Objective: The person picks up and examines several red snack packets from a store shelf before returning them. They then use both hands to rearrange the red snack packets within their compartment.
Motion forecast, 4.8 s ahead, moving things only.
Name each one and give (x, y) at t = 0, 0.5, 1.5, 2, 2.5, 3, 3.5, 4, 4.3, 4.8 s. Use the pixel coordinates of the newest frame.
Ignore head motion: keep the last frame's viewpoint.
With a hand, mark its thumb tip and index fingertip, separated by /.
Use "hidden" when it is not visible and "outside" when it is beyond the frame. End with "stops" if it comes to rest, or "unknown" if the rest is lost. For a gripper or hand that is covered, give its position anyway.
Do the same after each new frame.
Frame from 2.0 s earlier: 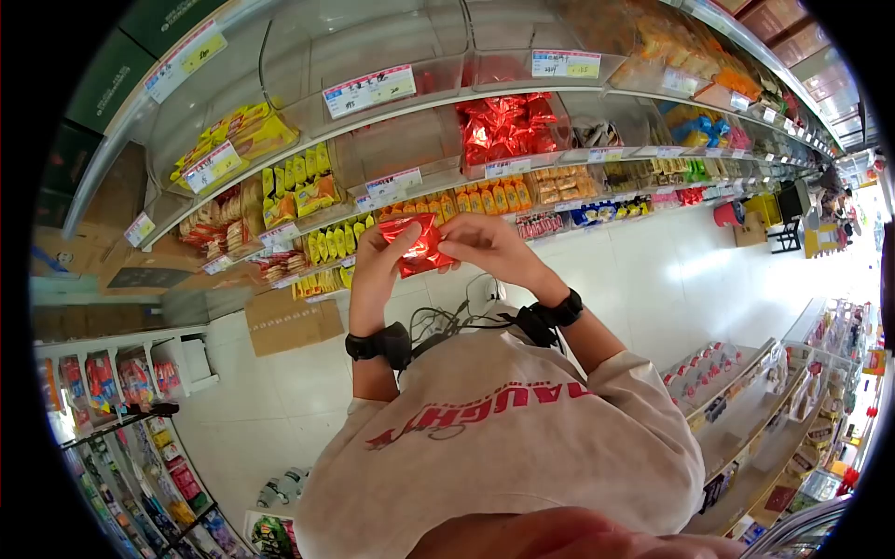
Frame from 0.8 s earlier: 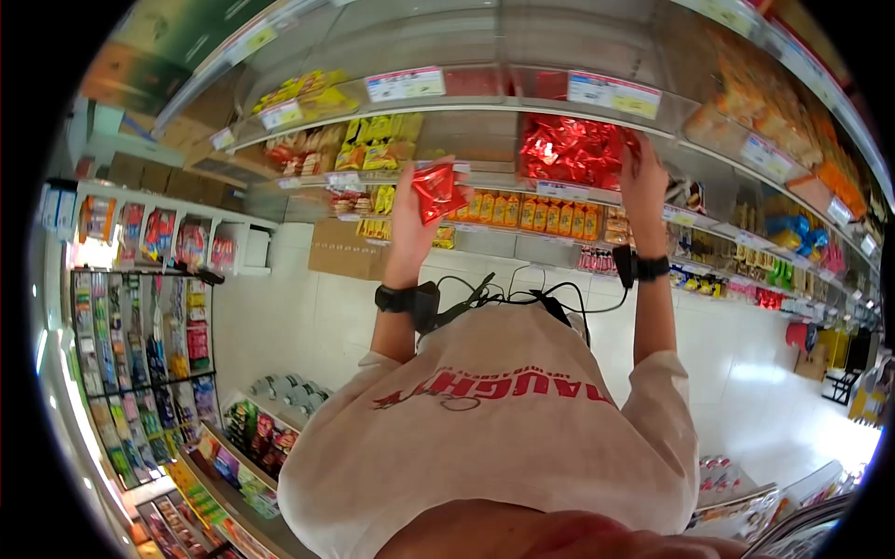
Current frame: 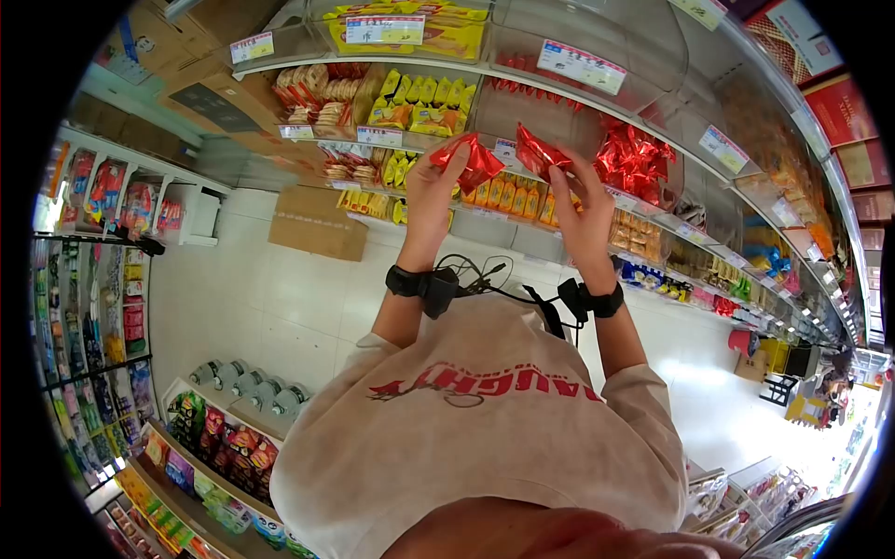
bunch of red foil snack packets: (470, 164) (449, 152) (505, 149) (565, 153) (598, 176) (568, 185) (513, 180) (497, 170) (487, 173) (479, 185)
red foil snack packet: hidden hidden hidden hidden hidden hidden (637, 155) (642, 156) (514, 167) hidden
left hand: (464, 150)/(463, 135) (451, 167)/(448, 144) (517, 141)/(508, 126) (577, 151)/(571, 137) (601, 142)/(607, 154) (568, 169)/(569, 161) (516, 169)/(515, 159) (511, 163)/(504, 147) (492, 166)/(487, 150) (472, 175)/(468, 166)
right hand: (555, 172)/(561, 148) (468, 172)/(468, 136) (548, 193)/(554, 156) (637, 144)/(659, 139) (639, 193)/(649, 168) (581, 208)/(582, 177) (629, 159)/(646, 144) (627, 165)/(648, 145) (514, 191)/(526, 157) (488, 203)/(506, 171)

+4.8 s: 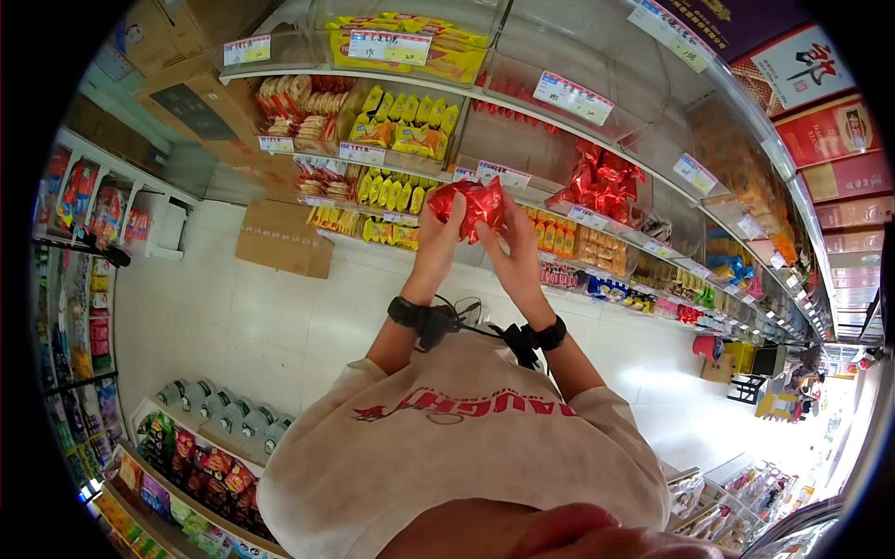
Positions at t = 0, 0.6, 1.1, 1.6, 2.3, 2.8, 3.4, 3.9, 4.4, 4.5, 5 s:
bunch of red foil snack packets: (468, 207) (559, 216) (607, 240) (572, 220) (480, 153) (504, 145) (512, 134) (507, 121) (494, 117) stops
left hand: (461, 197)/(455, 187) (570, 223)/(544, 187) (617, 248)/(601, 207) (568, 224)/(560, 196) (490, 155)/(492, 141) (517, 152)/(508, 135) (531, 133)/(523, 130) (514, 130)/(502, 114) (509, 118)/(486, 114) (507, 119)/(486, 118) (510, 127)/(489, 120)
right hand: (479, 225)/(496, 194) (586, 239)/(582, 212) (625, 260)/(612, 233) (588, 238)/(578, 205) (471, 179)/(519, 140) (493, 172)/(537, 133) (499, 149)/(523, 124) (503, 132)/(515, 120) stops

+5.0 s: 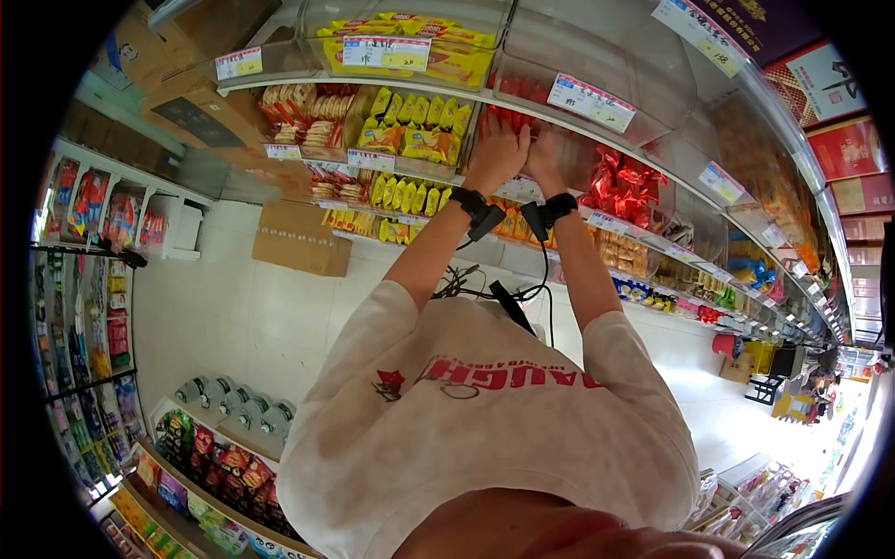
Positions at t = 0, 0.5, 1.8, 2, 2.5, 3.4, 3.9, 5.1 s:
left hand: (524, 129)/(503, 121) (518, 138)/(510, 138) (519, 133)/(506, 132) (522, 136)/(512, 133) (525, 131)/(515, 125) (526, 143)/(519, 146) (528, 138)/(514, 157) (526, 147)/(525, 127)

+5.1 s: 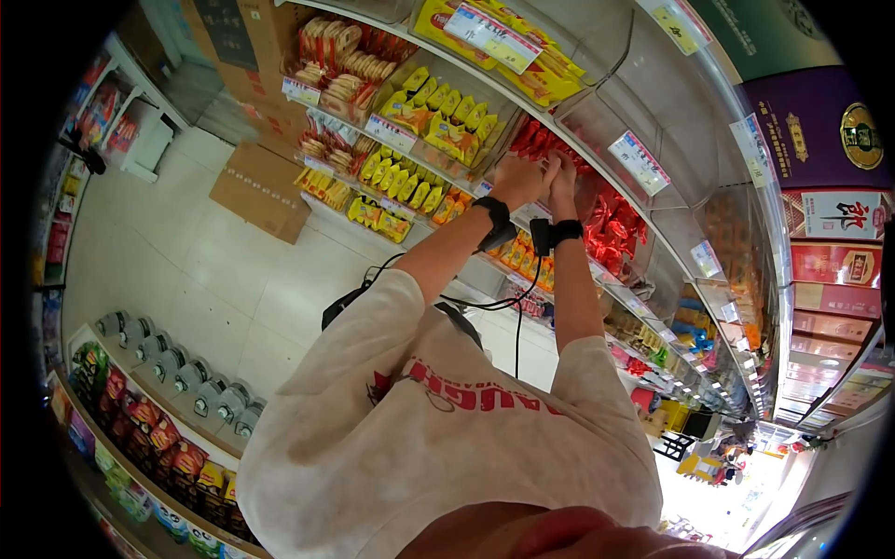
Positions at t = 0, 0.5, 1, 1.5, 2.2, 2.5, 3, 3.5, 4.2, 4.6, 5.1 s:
bunch of red foil snack packets: hidden hidden hidden hidden (607, 219) (585, 217) (598, 230) (593, 229) (623, 254) (584, 224) (575, 211)
left hand: (544, 174)/(548, 156) (555, 174)/(549, 168) (551, 180)/(530, 180) (602, 236)/(606, 223) (610, 235)/(608, 221) (593, 232)/(593, 214) (600, 215)/(592, 207) (611, 229)/(602, 215) (628, 234)/(624, 238) (596, 217)/(587, 202) (591, 210)/(584, 200)
right hand: (549, 153)/(550, 150) (568, 169)/(568, 160) (618, 234)/(629, 227) (628, 247)/(649, 238) (614, 234)/(629, 220) (647, 248)/(657, 241) (596, 269)/(622, 246) (609, 245)/(629, 239) (619, 284)/(637, 267) (635, 243)/(643, 240) (583, 235)/(584, 221)

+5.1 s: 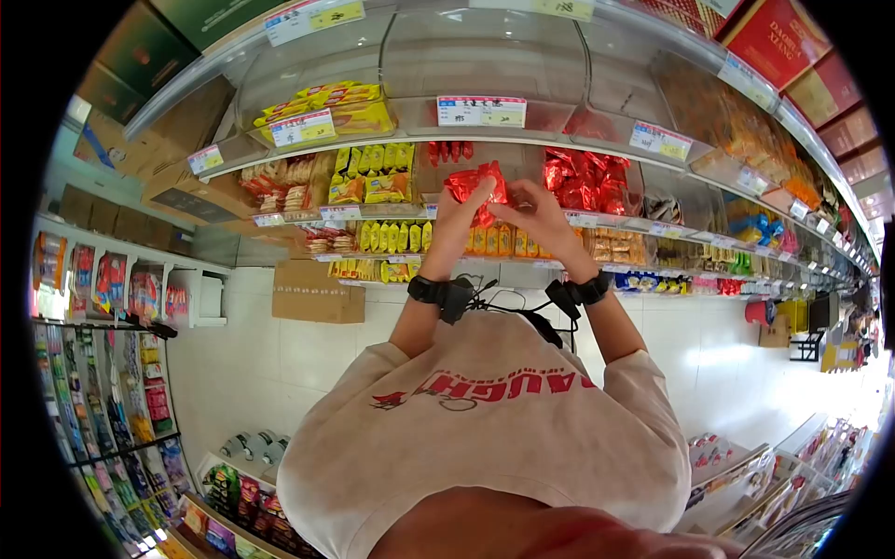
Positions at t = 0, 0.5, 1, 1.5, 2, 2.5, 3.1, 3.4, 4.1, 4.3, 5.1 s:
bunch of red foil snack packets: (477, 190) (515, 198) (581, 218) (564, 201) (532, 200) (508, 200) (433, 214) (421, 233) (406, 233) (415, 224) (466, 173)
red foil snack packet: hidden hidden hidden hidden (588, 184) (567, 190) (490, 203) (442, 230) hidden hidden hidden
left hand: (485, 181)/(485, 173) (530, 189)/(529, 178) (582, 206)/(585, 198) (579, 208)/(570, 182) (545, 193)/(531, 180) (519, 190)/(513, 177) (439, 198)/(444, 187) (420, 212)/(431, 204) (382, 210)/(412, 208) (389, 201)/(414, 197) (463, 160)/(471, 154)
right hand: (496, 206)/(499, 191) (581, 219)/(583, 189) (595, 223)/(609, 197) (614, 195)/(607, 180) (584, 186)/(594, 177) (582, 188)/(577, 176) (492, 209)/(498, 179) (439, 236)/(444, 203) (416, 236)/(416, 199) (419, 221)/(429, 185) (467, 187)/(487, 155)

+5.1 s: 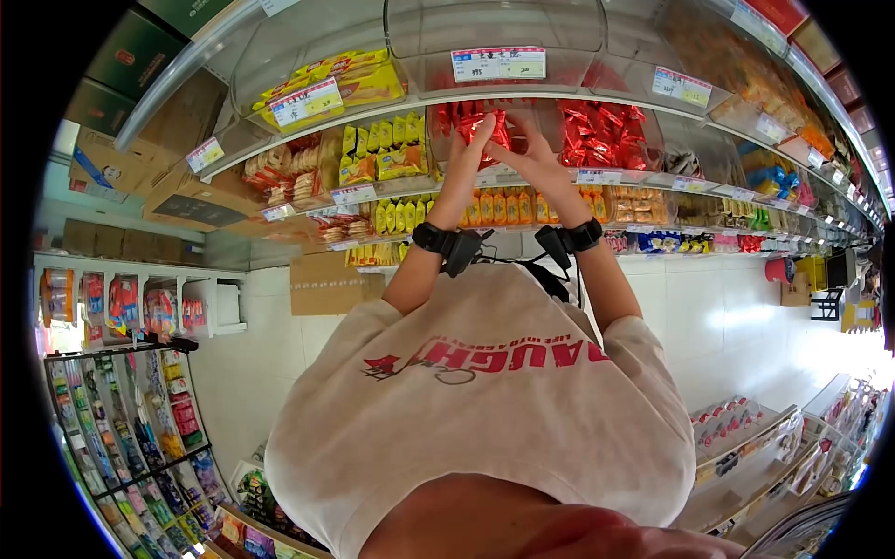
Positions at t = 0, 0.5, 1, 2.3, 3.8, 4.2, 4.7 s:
bunch of red foil snack packets: (485, 134) (491, 119) (508, 115) (505, 109) (520, 111) (516, 110) (512, 111)
left hand: (481, 119)/(488, 114) (474, 104)/(479, 102) (492, 133)/(482, 110) (493, 134)/(478, 108) (532, 128)/(524, 128) (529, 128)/(522, 130) (532, 130)/(523, 135)
right hand: (488, 147)/(504, 114) (485, 125)/(498, 98) (500, 116)/(526, 106) (503, 122)/(533, 104) (610, 149)/(610, 140) (566, 159)/(579, 132) (583, 145)/(586, 136)

